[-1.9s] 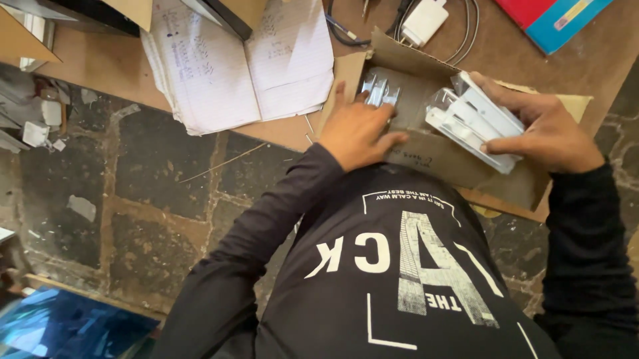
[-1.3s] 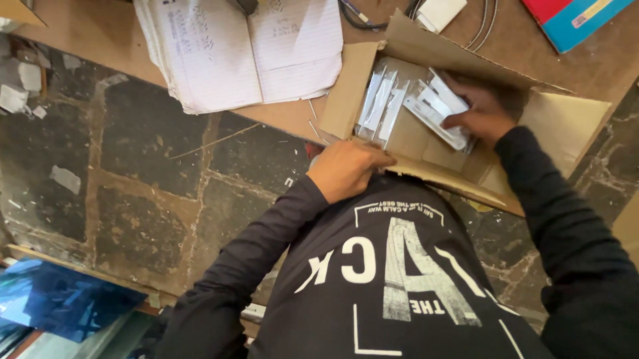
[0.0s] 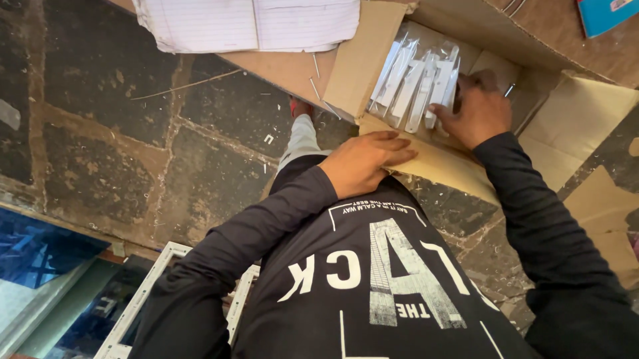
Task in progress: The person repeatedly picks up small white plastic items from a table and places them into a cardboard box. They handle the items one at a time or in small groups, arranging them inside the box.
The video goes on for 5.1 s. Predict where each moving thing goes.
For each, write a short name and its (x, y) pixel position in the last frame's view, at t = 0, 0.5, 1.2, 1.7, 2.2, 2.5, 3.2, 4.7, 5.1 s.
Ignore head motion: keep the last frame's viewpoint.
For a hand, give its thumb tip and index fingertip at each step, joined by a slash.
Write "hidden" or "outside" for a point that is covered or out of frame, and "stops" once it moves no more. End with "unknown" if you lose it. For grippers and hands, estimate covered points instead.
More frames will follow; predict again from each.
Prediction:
bundle of wrapped white plastic handles: (427, 88) (427, 97) (431, 89) (434, 86) (434, 82) (433, 80) (445, 90) (448, 81) (445, 79)
left hand: (380, 167)/(413, 150) (396, 188)/(411, 159) (409, 160)/(400, 147) (413, 168)/(416, 151) (411, 170)/(418, 151) (409, 170)/(417, 150) (434, 149)/(435, 126) (425, 108)/(426, 103) (418, 112)/(418, 109)
right hand: (434, 109)/(455, 78) (432, 93)/(454, 52) (449, 89)/(455, 63) (427, 92)/(461, 57) (424, 97)/(459, 66) (431, 92)/(438, 84) (459, 93)/(485, 77) (437, 107)/(448, 105) (441, 111)/(453, 108)

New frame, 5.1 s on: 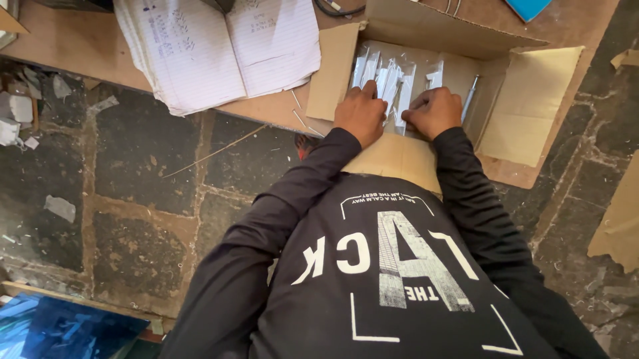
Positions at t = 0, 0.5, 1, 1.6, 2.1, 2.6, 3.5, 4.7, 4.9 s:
silver pen: (469, 99) (469, 99) (469, 99) (469, 99) hidden hidden outside outside outside
left hand: (381, 118)/(381, 115) (383, 114)/(400, 102) (390, 111)/(378, 115) (393, 122)/(410, 106) (406, 108)/(381, 102) (399, 110)/(398, 106) (391, 104)/(395, 100) (400, 135)/(400, 124) (400, 125)/(402, 118)
right hand: (405, 115)/(416, 111) (397, 109)/(404, 104) (417, 107)/(435, 95) (416, 113)/(416, 107) (452, 115)/(460, 87) (449, 123)/(452, 91) outside outside outside

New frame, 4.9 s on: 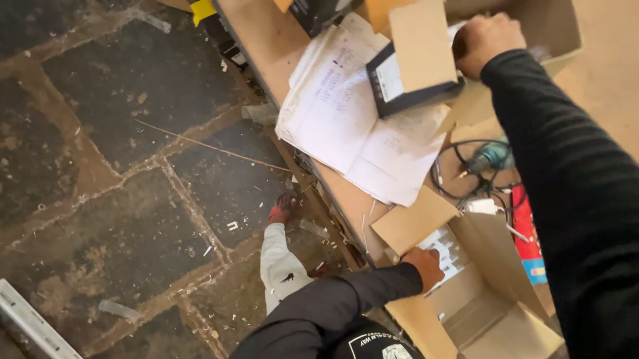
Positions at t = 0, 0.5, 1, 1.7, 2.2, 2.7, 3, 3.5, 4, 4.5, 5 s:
white plastic handle: (457, 34) outside (634, 272) (634, 287) (553, 293) (469, 267) (449, 264) (453, 263) (432, 261) (434, 268) (434, 268)
left hand: (427, 281)/(428, 275) (423, 275)/(436, 270) (420, 268)/(439, 268) (423, 268)/(440, 270) (421, 263)/(432, 263) (420, 258)/(435, 262) (418, 260)/(450, 256) (418, 258)/(448, 254) (420, 260)/(456, 254) (419, 255)/(433, 262) (428, 277)/(424, 272)
right hand: (464, 55)/(465, 49) outside outside outside (582, 323)/(587, 335) (465, 287)/(471, 293) (439, 292)/(438, 287) (456, 263)/(467, 263) (432, 263)/(442, 263) (500, 262)/(496, 259) (528, 50)/(522, 34)

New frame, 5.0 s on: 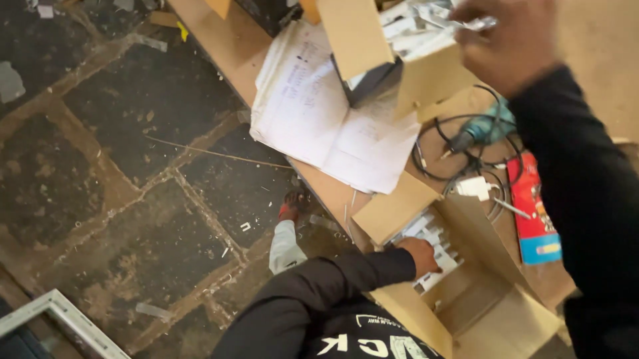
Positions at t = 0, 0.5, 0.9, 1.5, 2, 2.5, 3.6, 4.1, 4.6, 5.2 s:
black and yellow carton: (409, 48) (429, 36) (441, 50) (443, 73) (454, 113) (470, 140) (460, 153) stops
pair of white plastic handles: hidden hidden hidden hidden hidden hidden (492, 286) (475, 271) (496, 286) (466, 272)
left hand: (434, 274)/(431, 269) (430, 271)/(441, 272) (429, 265)/(439, 266) (420, 256)/(439, 259) (419, 263)/(439, 263) (417, 266)/(421, 251) (430, 268)/(470, 269) (437, 261)/(479, 273) (433, 265)/(475, 267) (431, 258)/(466, 265)
right hand: (467, 36)/(457, 22) (379, 49)/(371, 10) (389, 61)/(394, 55) (427, 105)/(429, 86) (426, 174)/(433, 171) (419, 192)/(423, 186) (472, 279)/(487, 286) (460, 272)/(470, 269) (482, 279)/(529, 289) (455, 276)/(467, 278)

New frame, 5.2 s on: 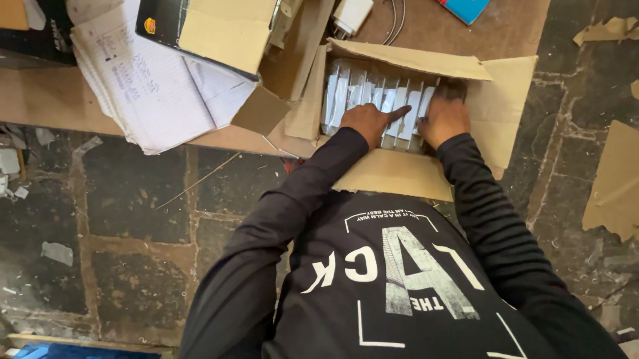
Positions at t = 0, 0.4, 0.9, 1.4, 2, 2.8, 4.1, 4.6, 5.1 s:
white plastic handle: hidden hidden hidden hidden hidden (476, 136) (436, 113) (437, 111) (437, 91)
plain brown cardboard box: (399, 108) (399, 108) (399, 108) (399, 108) (399, 108) (399, 108) (400, 95) (398, 95) (398, 105)
left hand: (373, 127)/(410, 105) (367, 133)/(391, 88) (307, 41)/(301, 32) (280, 33)/(248, 28) (260, 25)/(247, 14) (366, 145)/(364, 137) (355, 59)/(371, 8) (335, 54)/(348, 15) (340, 74)/(341, 40)
right hand: (421, 120)/(434, 112) (419, 127)/(429, 115) (519, 110)/(536, 93) (483, 141)/(546, 107) (518, 173)/(599, 148) (431, 146)/(451, 89) (434, 103)/(433, 98) (434, 106)/(435, 104) (418, 130)/(418, 121)

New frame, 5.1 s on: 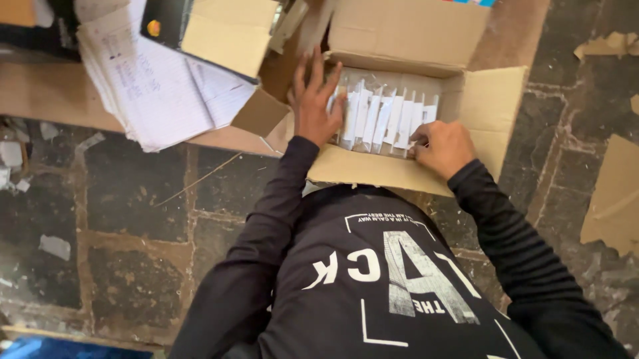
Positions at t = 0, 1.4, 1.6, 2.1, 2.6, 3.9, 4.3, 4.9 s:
white plastic handle: (428, 120) (367, 167) (367, 167) (367, 167) (367, 167) (367, 167) hidden hidden
wrapped white plastic handle: hidden (358, 79) (372, 124) (347, 134) (344, 138) (347, 133) stops
left hand: (341, 96)/(343, 65) (341, 204)/(348, 162) (332, 202)/(342, 148) (339, 193)/(339, 160) (342, 189)/(340, 163) (344, 174)/(349, 151) (346, 167)/(345, 167) (342, 165)/(339, 162)
right hand: (415, 148)/(415, 139) (391, 92)/(404, 80) (384, 143)/(403, 130) (345, 131)/(362, 133) (350, 136)/(352, 132) unknown

